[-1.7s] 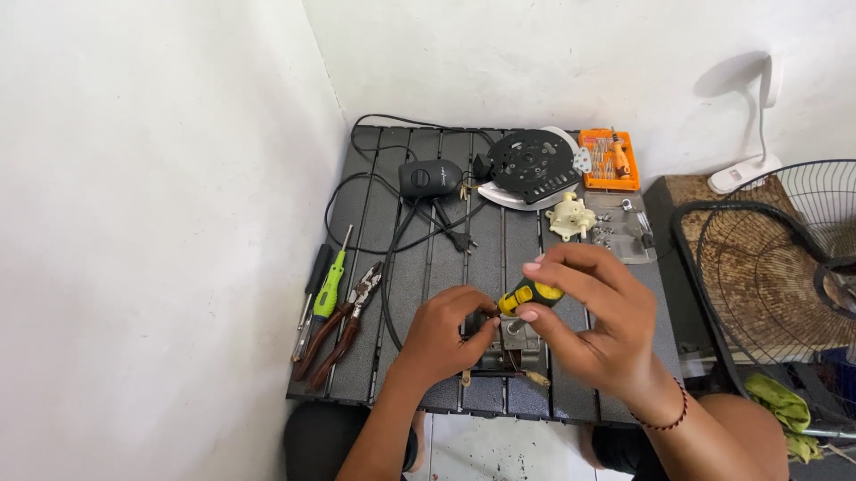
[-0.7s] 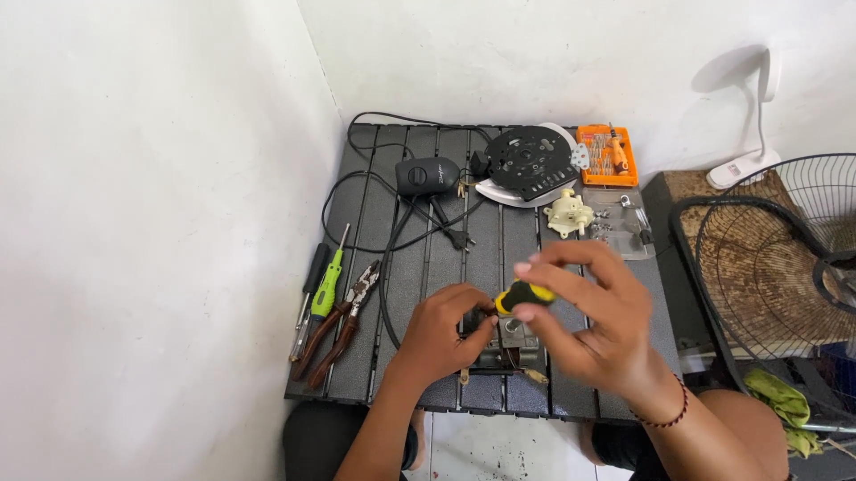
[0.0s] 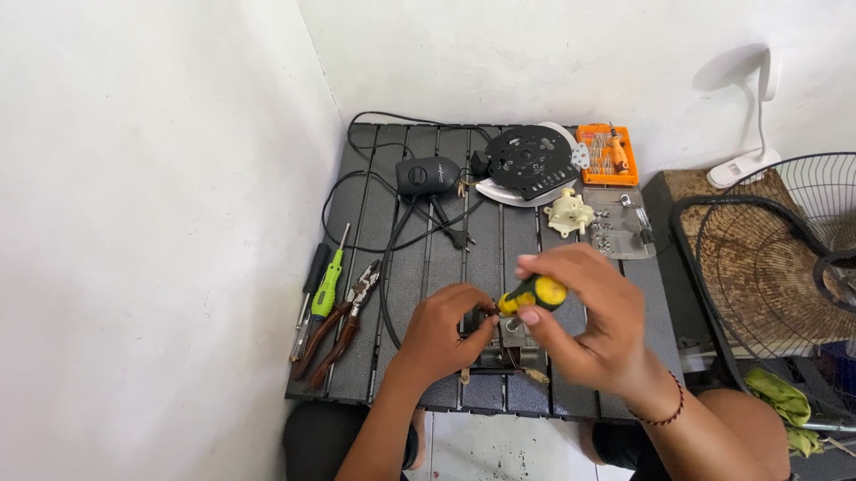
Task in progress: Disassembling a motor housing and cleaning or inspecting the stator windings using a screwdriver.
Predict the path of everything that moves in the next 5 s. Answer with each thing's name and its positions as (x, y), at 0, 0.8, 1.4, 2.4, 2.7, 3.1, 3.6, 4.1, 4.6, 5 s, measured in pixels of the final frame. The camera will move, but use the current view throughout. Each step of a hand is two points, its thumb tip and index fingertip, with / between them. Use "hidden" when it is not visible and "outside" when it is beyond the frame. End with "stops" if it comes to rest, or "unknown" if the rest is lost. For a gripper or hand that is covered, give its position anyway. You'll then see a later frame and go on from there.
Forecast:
green and yellow screwdriver: (524, 295) (520, 294) (518, 293) (514, 286) (519, 286) (521, 280) (511, 294) (514, 294) (508, 312) (509, 306)
left hand: (493, 320)/(492, 310) (492, 320)/(493, 309) (491, 319)/(492, 309) (493, 319)/(494, 307) (493, 319)/(493, 306) (496, 342)/(495, 305) (516, 376)/(491, 311) (516, 373)/(489, 313) (513, 372)/(480, 323) (512, 371)/(486, 316)
right hand: (524, 308)/(522, 265) (529, 300)/(523, 268) (530, 306)/(517, 258) (535, 296)/(520, 250) (536, 288)/(533, 254) (538, 282)/(533, 244) (521, 306)/(511, 270) (519, 301)/(521, 271) (494, 331)/(507, 297) (516, 315)/(500, 296)

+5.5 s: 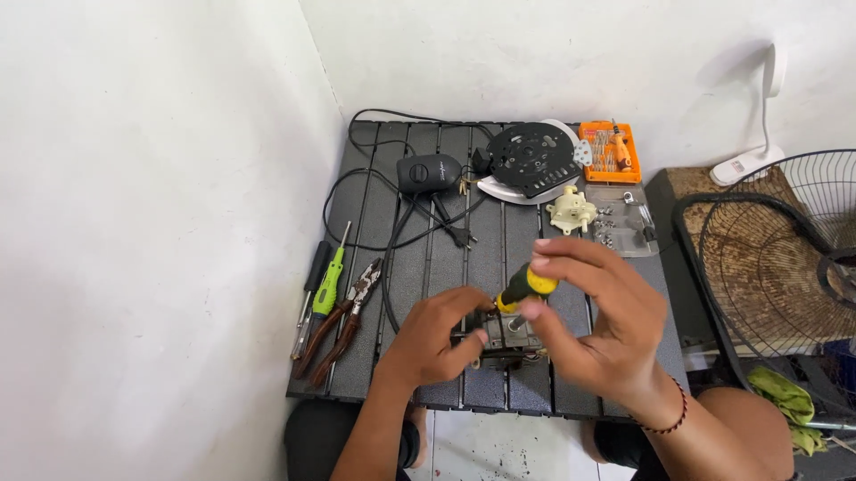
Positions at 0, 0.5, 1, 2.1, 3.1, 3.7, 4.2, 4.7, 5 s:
left hand: (484, 336)/(491, 315) (483, 323)/(498, 307) (490, 322)/(495, 310) stops
right hand: (525, 299)/(537, 265) (520, 306)/(542, 271) (547, 287)/(544, 262) (547, 291)/(543, 270) (533, 303)/(545, 270) (530, 296)/(548, 256) (549, 285)/(549, 260) (537, 291)/(549, 275) (524, 304)/(543, 268)

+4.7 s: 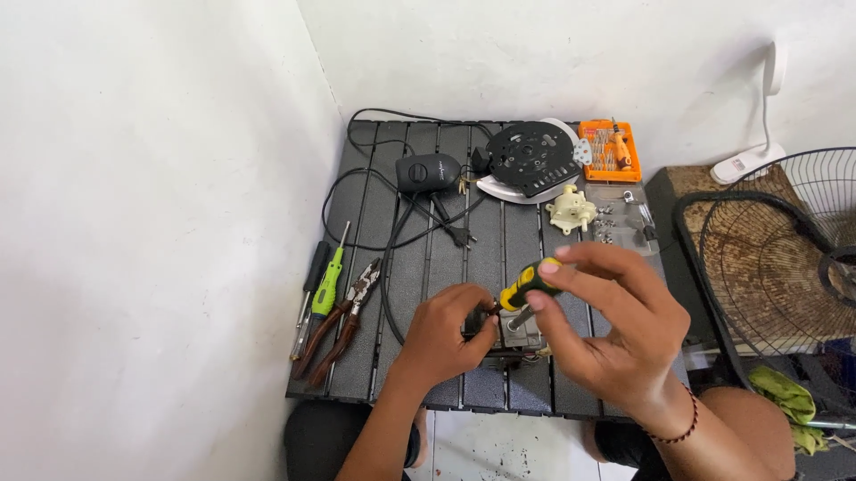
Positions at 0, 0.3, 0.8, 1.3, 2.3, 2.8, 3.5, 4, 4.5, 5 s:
right hand: (535, 290)/(548, 274) (522, 303)/(542, 267) (550, 280)/(558, 256) (550, 284)/(554, 260) (536, 300)/(545, 257) (550, 280)/(550, 260) (536, 298)/(552, 268) (555, 291)/(562, 264) (538, 284)/(559, 268) (536, 296)/(555, 260)

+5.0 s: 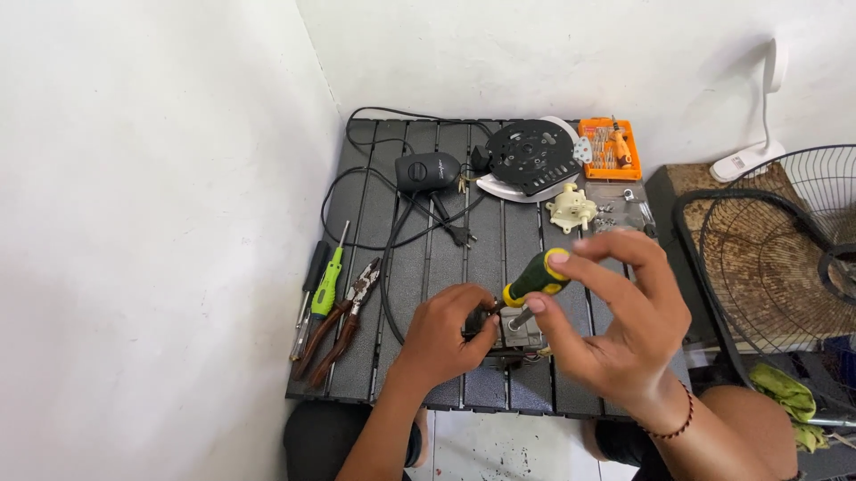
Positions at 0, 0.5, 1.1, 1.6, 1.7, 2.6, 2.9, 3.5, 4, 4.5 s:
right hand: (538, 295)/(557, 259) (554, 279)/(564, 263) (553, 285)/(573, 264) (528, 290)/(561, 268) (553, 279)/(558, 260) (558, 286)/(576, 253) (549, 288)/(573, 262) (527, 310)/(571, 277) (540, 293)/(575, 282) (543, 298)/(574, 274)

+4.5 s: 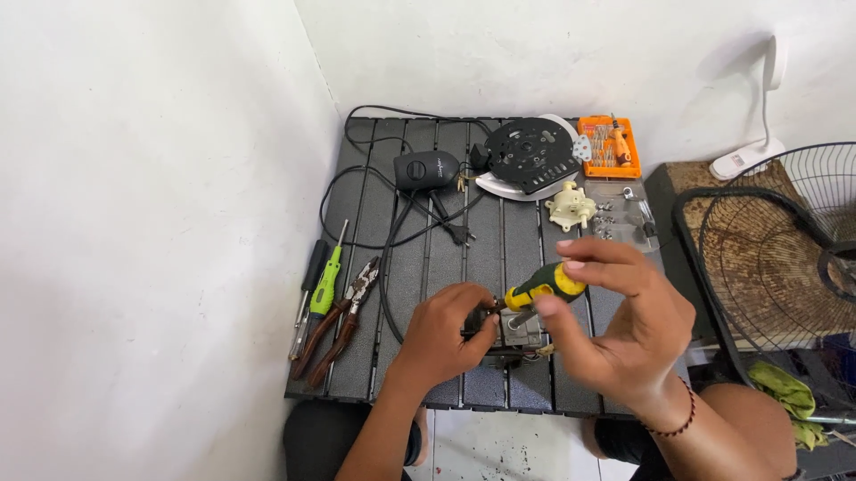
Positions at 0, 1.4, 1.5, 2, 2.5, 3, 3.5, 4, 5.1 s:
green and yellow screwdriver: (530, 290) (525, 294) (526, 295) (528, 281) (527, 287) (526, 290) (524, 286) (528, 279) (655, 231)
right hand: (541, 297)/(572, 273) (519, 309)/(546, 266) (511, 313)/(543, 272) (551, 283)/(553, 239) (528, 300)/(543, 262) (542, 295)/(552, 263) (533, 302)/(557, 264) (555, 278)/(564, 253) (712, 203)/(736, 162)

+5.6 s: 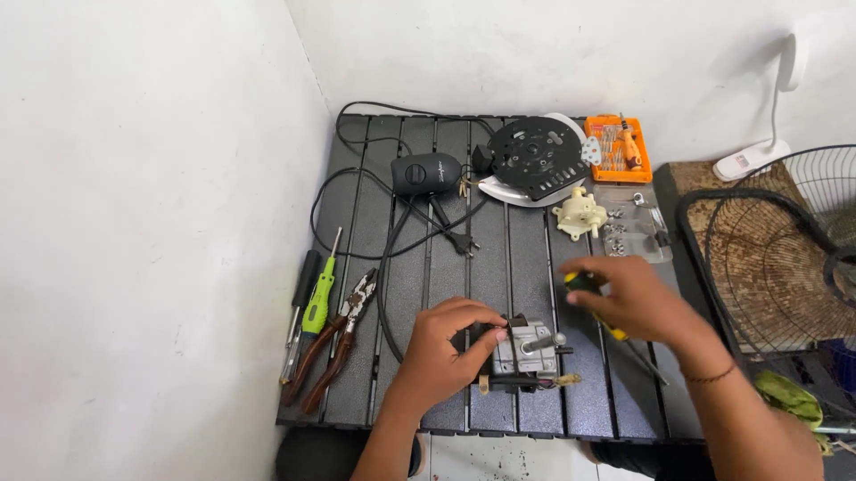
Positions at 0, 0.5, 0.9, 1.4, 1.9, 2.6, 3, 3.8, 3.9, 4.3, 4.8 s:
green and yellow screwdriver: (605, 318) (589, 322) (591, 315) (595, 306) (599, 296) stops
metal bracket with pivot pin: (532, 347) (532, 347) (532, 347) (532, 347) (532, 347) (532, 347) (532, 347) (532, 347) (532, 347) (531, 346) (533, 283)
small screw: hidden hidden (506, 309) (506, 310) (524, 283) hidden hidden hidden hidden hidden hidden
left hand: (503, 331)/(504, 327) (490, 312)/(495, 302) (497, 311)/(503, 305) (500, 309)/(506, 303) (502, 308)/(507, 292) (508, 310)/(513, 307) (507, 311)/(512, 306) (489, 303)/(500, 299) (504, 333)/(505, 302) (523, 402)/(522, 311) (525, 350)/(512, 295)
right hand: (569, 300)/(558, 275) (549, 287)/(553, 274) (517, 304)/(502, 309) (509, 307)/(502, 310) (530, 284)/(527, 287) (634, 209)/(639, 214) (644, 199)/(650, 200) (632, 213)/(626, 209) (609, 255)/(594, 245) (540, 359)/(537, 346) (574, 254)/(558, 248)

